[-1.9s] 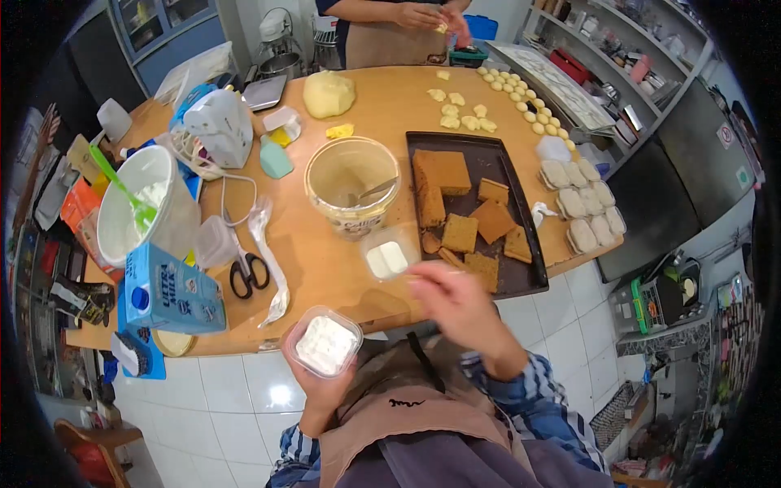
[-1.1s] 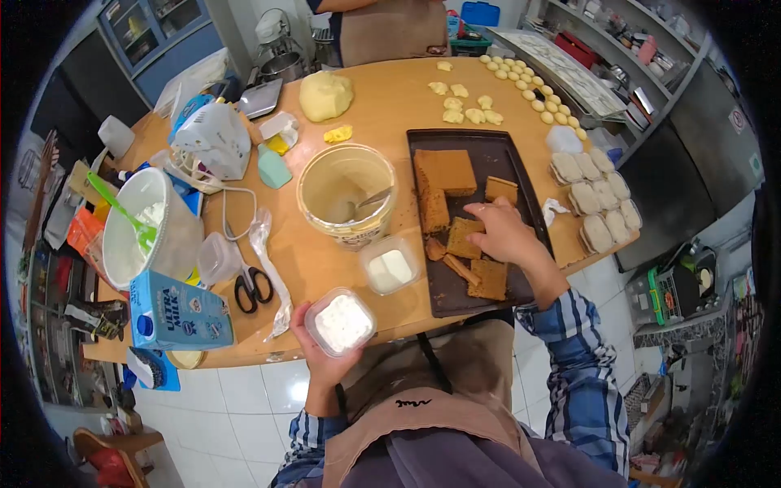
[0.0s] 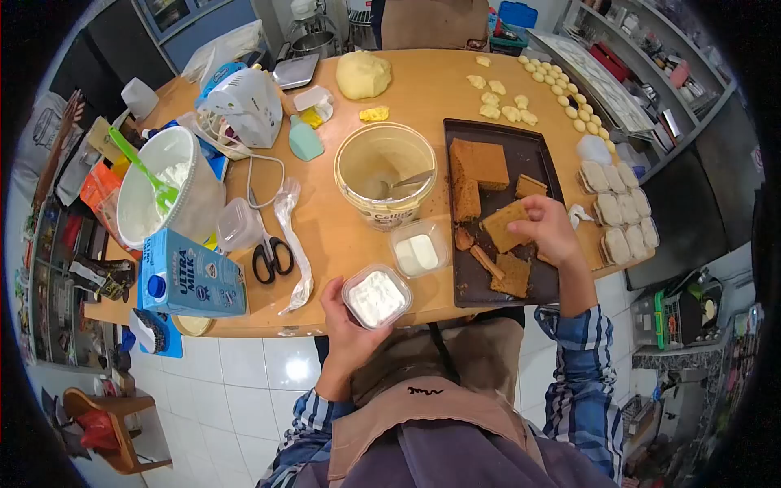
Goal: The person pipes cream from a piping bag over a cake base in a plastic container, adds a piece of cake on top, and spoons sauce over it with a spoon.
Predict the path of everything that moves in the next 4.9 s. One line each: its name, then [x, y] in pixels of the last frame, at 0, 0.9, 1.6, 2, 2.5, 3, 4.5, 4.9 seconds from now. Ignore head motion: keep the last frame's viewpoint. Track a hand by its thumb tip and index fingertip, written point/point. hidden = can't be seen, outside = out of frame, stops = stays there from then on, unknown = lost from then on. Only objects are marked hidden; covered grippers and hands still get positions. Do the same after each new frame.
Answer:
square brown cake slice: [505, 226] [542, 221] [391, 291] [372, 293] [369, 294] stops
left hand: [395, 321]/[342, 277] [394, 318]/[341, 274] [389, 327]/[344, 281] [385, 328]/[342, 282] [382, 324]/[345, 282] [376, 318]/[347, 285] [367, 312]/[351, 290] [363, 309]/[350, 288]
right hand: [511, 224]/[514, 209] [553, 217]/[559, 205] [402, 284]/[404, 262] [381, 288]/[386, 264] [378, 291]/[384, 263] [375, 293]/[384, 264] [398, 285]/[387, 273] [398, 285]/[385, 272]

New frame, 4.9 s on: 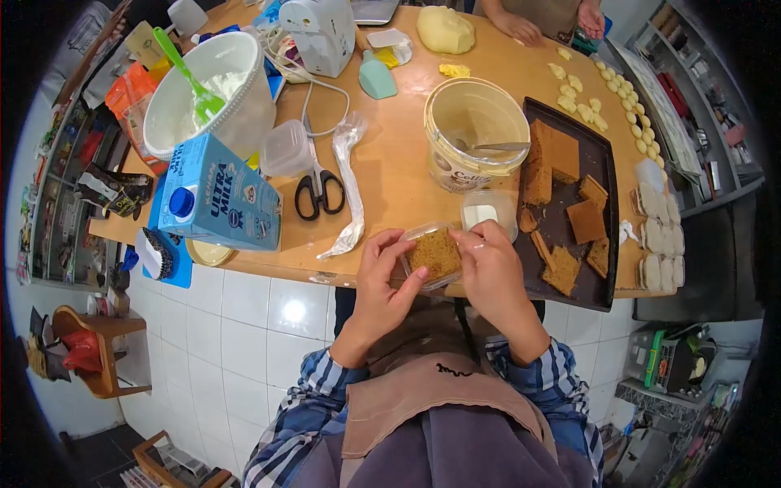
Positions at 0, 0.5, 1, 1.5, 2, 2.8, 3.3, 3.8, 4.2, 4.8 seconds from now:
clear plastic dessert container: [432, 255] [434, 256] [434, 256] [434, 256] [434, 257] [435, 256] [438, 256] [437, 256] [442, 259] [465, 274]
square brown cake slice: [433, 254] [436, 255] [434, 255] [435, 255] [435, 256] [435, 256] [438, 258] [436, 257] [442, 260] [463, 277]
small clear container of milk: [487, 212] [487, 212] [487, 212] [487, 212] [487, 212] [487, 212] [488, 220] [485, 221] [505, 220] [505, 244]
left hand: [422, 271]/[414, 244] [419, 271]/[414, 247] [417, 270]/[412, 245] [416, 272]/[413, 244] [416, 272]/[413, 245] [418, 279]/[413, 253] [448, 294]/[423, 245] [449, 292]/[409, 219] [454, 287]/[409, 218] [475, 306]/[435, 225]
right hand: [466, 252]/[455, 235] [476, 269]/[471, 263] [478, 277]/[469, 268] [473, 268]/[463, 245] [463, 272]/[454, 235] [477, 279]/[466, 269] [517, 234]/[525, 219] [511, 227]/[514, 214] [534, 226]/[532, 217] [538, 253]/[539, 234]

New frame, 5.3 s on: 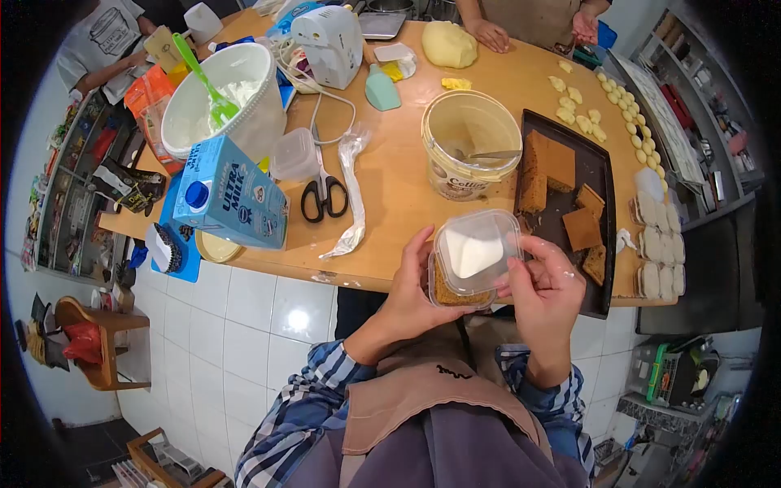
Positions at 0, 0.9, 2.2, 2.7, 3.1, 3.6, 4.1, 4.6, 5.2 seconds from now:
clear plastic dessert container: [459, 283] [456, 289] [461, 296] [461, 296] [467, 301] [457, 295] [448, 288] stops
square brown cake slice: [456, 289] [457, 297] [462, 305] [462, 305] [468, 304] [457, 299] [446, 290] [444, 301] [451, 294]
small clear container of milk: [477, 251] [462, 258] [461, 260] [461, 259] [470, 245] [493, 238] [496, 254] [467, 267] [498, 256]
left hand: [472, 310]/[432, 226] [470, 315]/[432, 228] [471, 323]/[437, 234] [469, 321]/[437, 236] [473, 336]/[447, 243] [462, 334]/[429, 240] [457, 326]/[418, 233] [460, 325]/[419, 234] [460, 330]/[423, 238]
right hand: [513, 264]/[515, 242] [502, 270]/[506, 246] [502, 274]/[506, 257] [502, 275]/[508, 257] [507, 262]/[514, 242] [528, 256]/[532, 240] [533, 271]/[537, 254] [508, 281]/[515, 266] [534, 276]/[540, 259]

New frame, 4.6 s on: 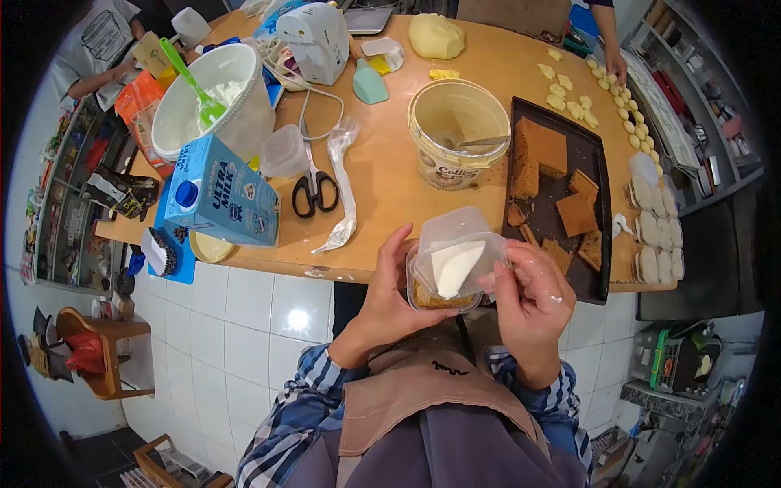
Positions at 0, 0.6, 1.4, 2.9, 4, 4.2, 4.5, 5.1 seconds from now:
clear plastic dessert container: [439, 283] [444, 280] [448, 284] [442, 280] [415, 270] [397, 263] [394, 253] [403, 239]
square brown cake slice: [437, 290] [444, 282] [448, 286] [442, 281] [415, 271] [397, 265] [394, 254] [403, 241]
small clear container of milk: [458, 254] [489, 242] [488, 226] [488, 236] [464, 226] [471, 223] stops
left hand: [454, 314]/[408, 224] [454, 319]/[413, 227] [455, 324]/[419, 230] [452, 318]/[409, 225] [430, 303]/[380, 225] [413, 294]/[361, 228] [414, 281]/[357, 218] [419, 265]/[364, 210]
right hand: [500, 267]/[506, 251] [526, 260]/[532, 243] [524, 247]/[528, 228] [524, 254]/[527, 237] [493, 234]/[491, 226] [498, 229]/[494, 225] [492, 229]/[490, 224] [534, 192]/[542, 174]

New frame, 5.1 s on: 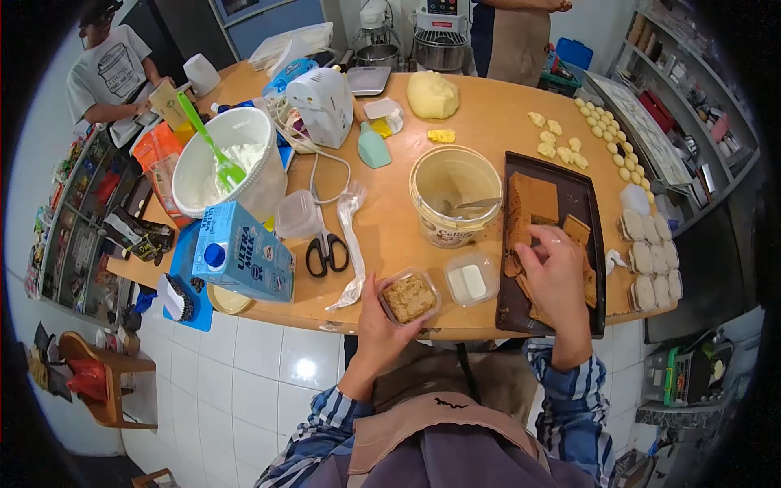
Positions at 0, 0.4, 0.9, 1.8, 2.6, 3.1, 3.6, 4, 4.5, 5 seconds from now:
cream-colored sauce bucket: [455, 194] [455, 194] [455, 194] [457, 198] [463, 214] [462, 214] [409, 206] [389, 212] [383, 219] [386, 223]
metal spoon: [470, 205] [459, 205] [460, 198] [471, 197] [474, 210] [469, 235] [436, 217] [413, 213] [410, 223] [412, 231]
left hand: [424, 319]/[373, 271] [430, 321]/[375, 271] [406, 276]/[372, 236] [432, 185]/[417, 192] [445, 196]/[435, 186] [443, 202]/[430, 194] [368, 196]/[365, 192] [346, 205]/[347, 218] [340, 209]/[341, 207] [341, 212]/[343, 206]
right hand: [523, 248]/[530, 231] [479, 200]/[477, 195] [472, 189]/[473, 187] [490, 198]/[490, 197] [493, 220]/[494, 214] [487, 238]/[482, 235] [475, 219]/[469, 219] [460, 211]/[456, 211] [460, 221]/[458, 221] [464, 227]/[461, 227]

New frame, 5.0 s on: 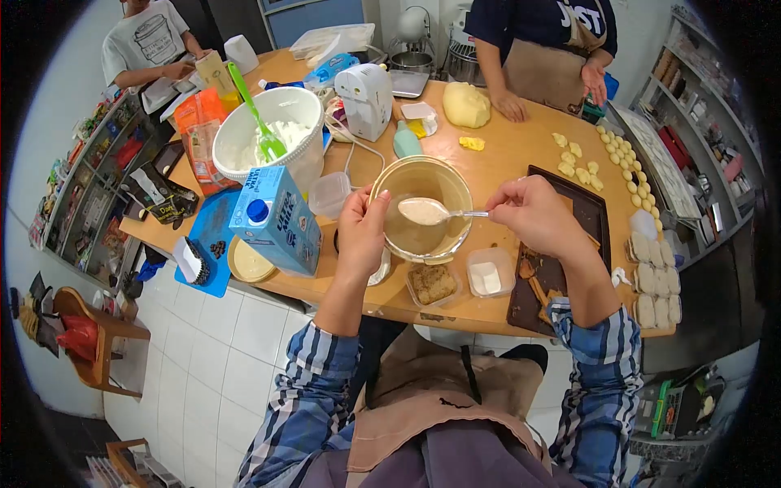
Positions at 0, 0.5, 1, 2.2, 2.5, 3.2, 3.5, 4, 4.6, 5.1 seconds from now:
metal spoon: [449, 213] [454, 215] [460, 216] [468, 214] [466, 214] [466, 267] [466, 275] [468, 275] [469, 270] [464, 278]
left hand: [383, 192]/[384, 188] [386, 192]/[389, 189] [390, 191]/[393, 189] [395, 191]/[400, 193] [392, 191]/[396, 191] [385, 184]/[389, 191] [392, 180]/[396, 191] [391, 196]/[379, 198] [444, 314]/[398, 267] [446, 305]/[401, 257]
right hand: [496, 215]/[491, 216] [503, 217]/[502, 219] [507, 219]/[506, 220] [516, 219]/[513, 220] [514, 220]/[512, 220] [512, 267]/[507, 266] [505, 277]/[500, 274] [503, 278]/[500, 272] [521, 296]/[509, 278] [510, 308]/[502, 285]

